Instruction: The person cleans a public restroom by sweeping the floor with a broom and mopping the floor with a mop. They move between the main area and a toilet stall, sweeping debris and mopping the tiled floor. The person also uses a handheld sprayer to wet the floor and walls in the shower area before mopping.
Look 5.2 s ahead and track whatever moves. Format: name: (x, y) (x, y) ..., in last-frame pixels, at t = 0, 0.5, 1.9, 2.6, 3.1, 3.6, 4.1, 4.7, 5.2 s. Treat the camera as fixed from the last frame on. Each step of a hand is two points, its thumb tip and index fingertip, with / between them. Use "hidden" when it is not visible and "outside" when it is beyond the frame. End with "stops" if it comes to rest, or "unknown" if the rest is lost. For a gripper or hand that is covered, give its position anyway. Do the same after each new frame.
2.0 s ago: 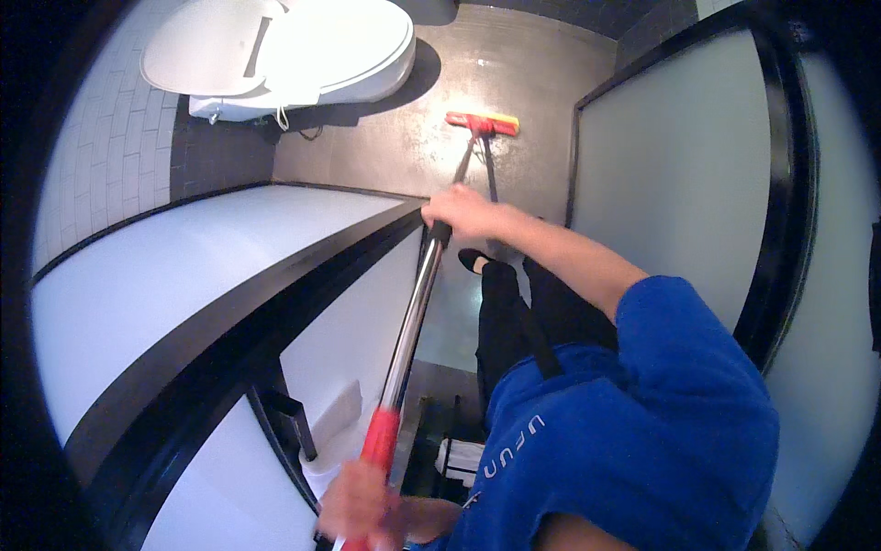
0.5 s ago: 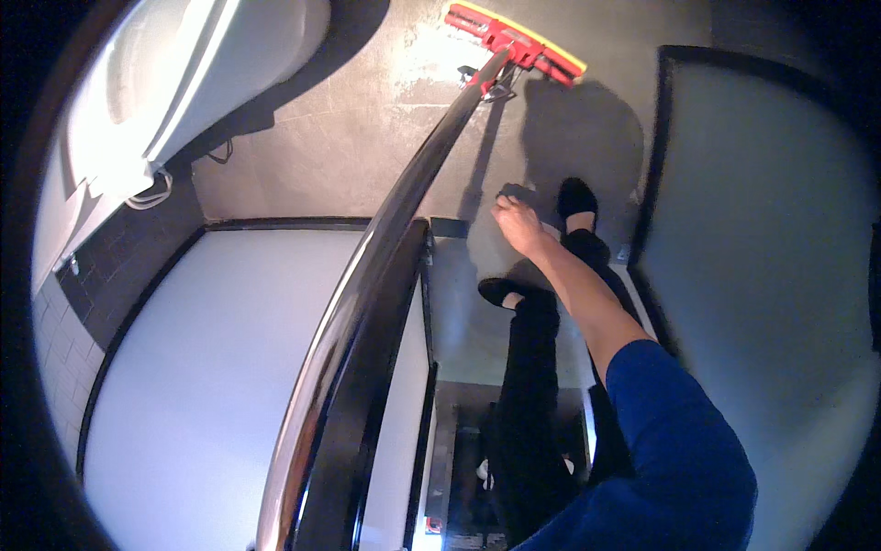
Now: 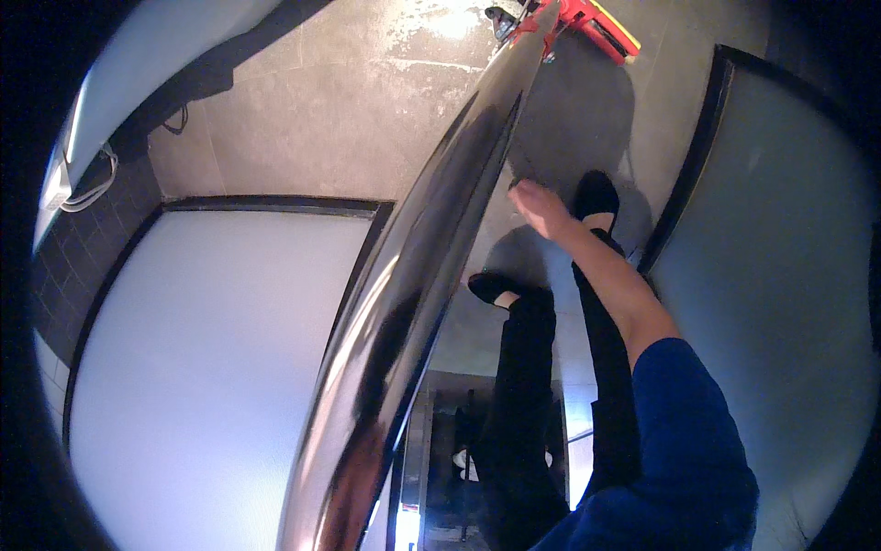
red and yellow sponge mop with metal pole: (412, 242) (433, 251) hidden hidden hidden hidden hidden hidden outside
small dark piece of debris: (515, 183) (567, 233) hidden hidden hidden hidden hidden hidden hidden
right hand: (515, 205)/(512, 199) (529, 230)/(527, 219) unknown

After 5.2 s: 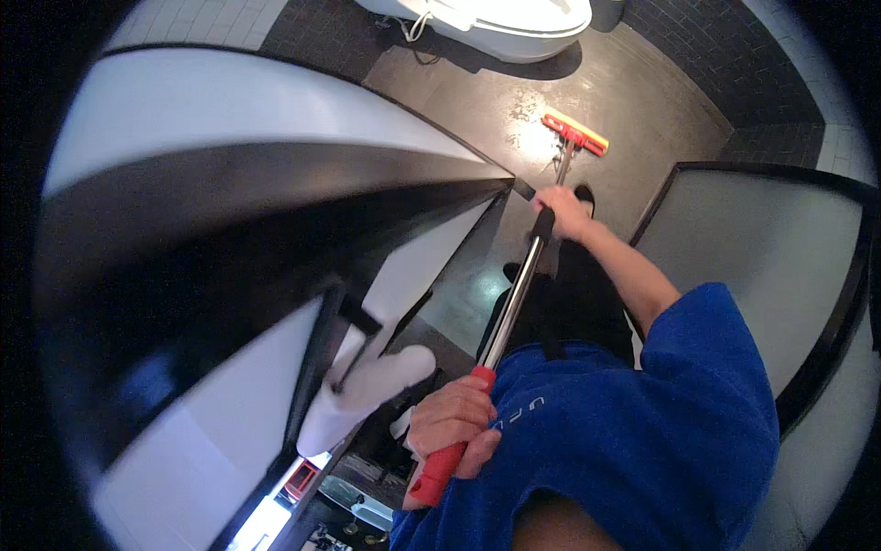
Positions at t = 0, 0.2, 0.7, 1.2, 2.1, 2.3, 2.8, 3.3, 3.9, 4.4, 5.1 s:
red and yellow sponge mop with metal pole: (534, 255) (507, 346) (438, 452) (385, 525) (360, 547) (349, 543) (340, 531) (344, 511) (293, 461) (238, 384) (249, 340)
black-framed frosted glass door with towel bar: (303, 365) (303, 365) (303, 365) (303, 365) (289, 386) (280, 387) (272, 372) (256, 329) (202, 344) (316, 127) (197, 199)
left hand: (492, 446)/(476, 448) (476, 514)/(464, 512) outside outside outside outside outside outside outside (217, 495)/(232, 491) (184, 406)/(194, 401)
right hand: (537, 225)/(539, 221) (520, 286)/(521, 282) (463, 397)/(456, 394) (326, 460)/(316, 460) (288, 414)/(300, 410) (286, 410)/(298, 408) (265, 391)/(256, 395) (361, 369)/(359, 359) (401, 367)/(392, 366) (368, 155)/(373, 145) (306, 325)/(293, 316)

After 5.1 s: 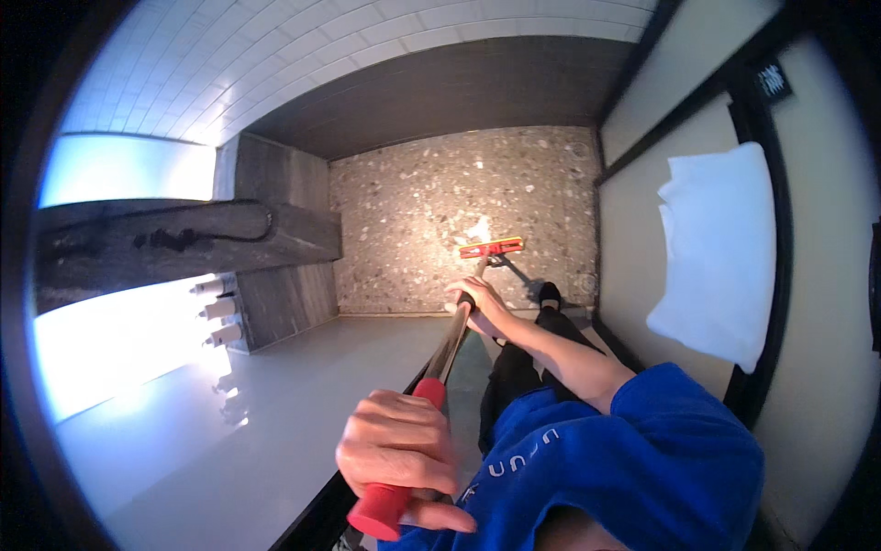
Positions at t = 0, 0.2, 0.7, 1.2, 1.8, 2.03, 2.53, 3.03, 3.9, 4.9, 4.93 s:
red and yellow sponge mop with metal pole: (458, 320) (422, 319) (442, 288) (508, 346) (560, 274) (598, 322) (533, 268) (513, 270) (565, 254) (606, 386) (601, 372)
left hand: (471, 510)/(447, 471) (345, 540)/(365, 505) (468, 378)/(469, 392) outside/(527, 531) (591, 351)/(566, 293) (597, 319)/(587, 280) (536, 270)/(544, 256) (507, 273)/(503, 262) (540, 237)/(544, 227) (580, 373)/(587, 363) (574, 357)/(580, 347)
right hand: (459, 307)/(454, 284) (446, 314)/(416, 305) (427, 259)/(436, 252) (485, 326)/(497, 323) (559, 272)/(558, 271) (593, 336)/(592, 334) (613, 409)/(623, 410) (571, 345)/(576, 347) (608, 352)/(618, 359) (638, 537)/(653, 529) (638, 524)/(652, 515)

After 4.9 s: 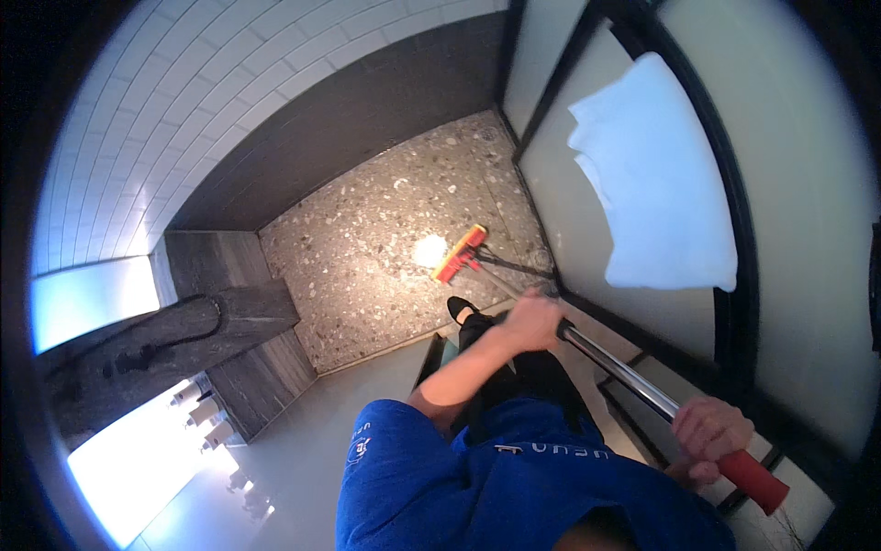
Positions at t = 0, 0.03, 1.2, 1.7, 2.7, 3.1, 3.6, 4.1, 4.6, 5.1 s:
red and yellow sponge mop with metal pole: (575, 337) (563, 326) (270, 341) (189, 406) (189, 359) (195, 354) (187, 351) (215, 406) (215, 374) (214, 356)
black handheld shower head: hidden hidden hidden hidden hidden (74, 185) (68, 209) (153, 95) (191, 45) (203, 80)
left hand: (550, 336)/(552, 323) (536, 323)/(538, 311) (216, 372)/(237, 388) (153, 407)/(160, 409) (159, 371)/(163, 380) (159, 358)/(160, 364) (156, 353)/(154, 351) (199, 421)/(197, 418) (189, 402)/(188, 402) (183, 386)/(182, 387)
right hand: (680, 478)/(693, 462) (672, 467)/(684, 450) (294, 329)/(294, 322) (91, 354)/(100, 351) unknown

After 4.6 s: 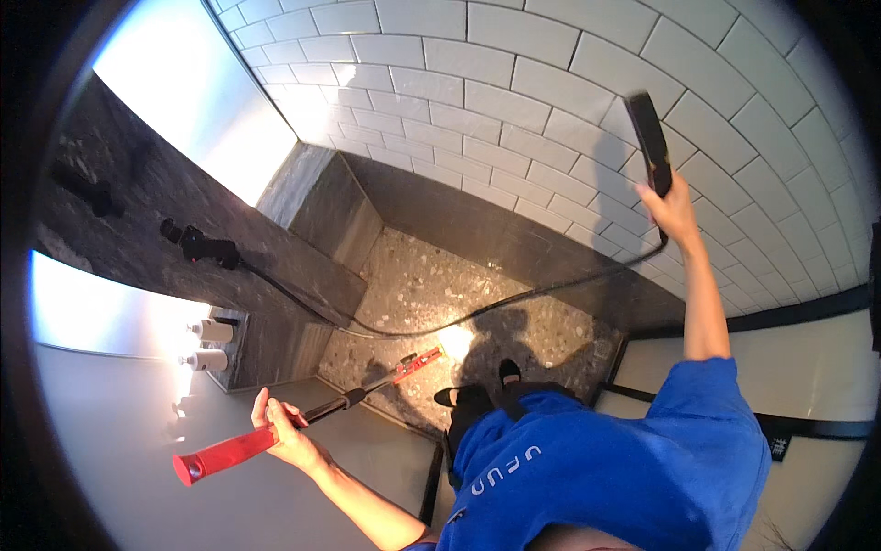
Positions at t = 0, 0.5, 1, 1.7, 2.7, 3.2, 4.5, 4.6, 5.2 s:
red and yellow sponge mop with metal pole: (330, 406) (354, 402) (360, 424) (351, 399) (344, 407) (345, 429) (401, 454) stops
black handheld shower head: (655, 157) (609, 180) (661, 281) (742, 167) (574, 254) (349, 318) (159, 419) (203, 457) (244, 483)
left hand: (270, 399)/(263, 390) (289, 395)/(280, 386) (291, 440)/(282, 429) (273, 394)/(261, 383) (291, 417)/(285, 410) (342, 449)/(339, 446) (416, 476)/(409, 475) (421, 475)/(414, 475) (419, 463)/(412, 463)
right hand: (639, 185)/(645, 170) (596, 211)/(606, 206) (649, 300)/(654, 301) (709, 195)/(719, 200) (567, 278)/(572, 277) (383, 325)/(369, 315) (186, 419)/(184, 408) (239, 448)/(234, 440) (281, 469)/(261, 474)

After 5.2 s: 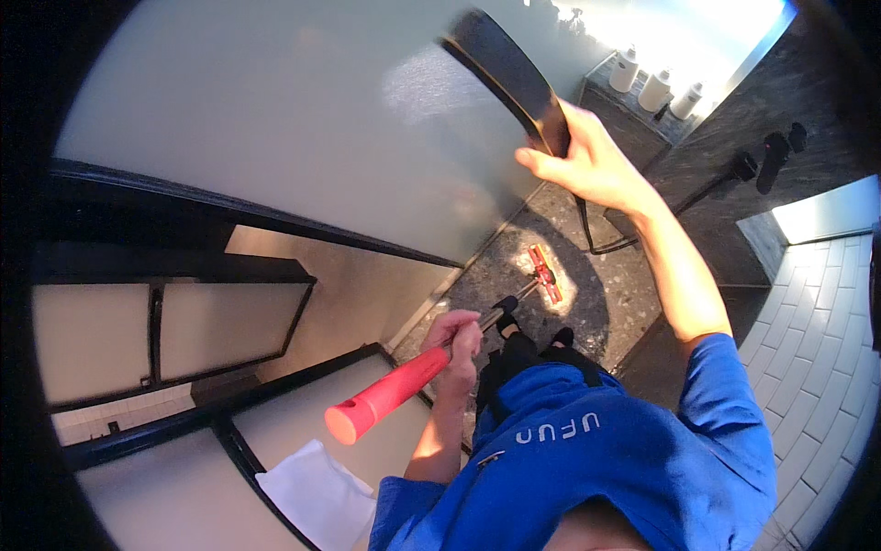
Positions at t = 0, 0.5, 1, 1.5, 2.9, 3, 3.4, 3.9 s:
red and yellow sponge mop with metal pole: (490, 318) (485, 323) (484, 305) (497, 296) (609, 286) (626, 280) (692, 242) (689, 226)
black handheld shower head: (523, 96) (527, 174) (624, 148) (650, 166) (734, 327) (738, 327) (729, 333) (727, 340)
left hand: (467, 325)/(471, 318) (461, 331)/(466, 322) (458, 315)/(461, 308) (467, 302)/(473, 294) (610, 249)/(612, 242) (639, 240)/(640, 231) (752, 198)/(733, 192) (744, 173)/(729, 167)
right hand: (526, 163)/(518, 117) (540, 201)/(538, 174) (615, 177)/(622, 157) (635, 194)/(644, 180) (716, 342)/(726, 340) (717, 340)/(727, 338) (714, 344)/(724, 342) (713, 350)/(721, 348)

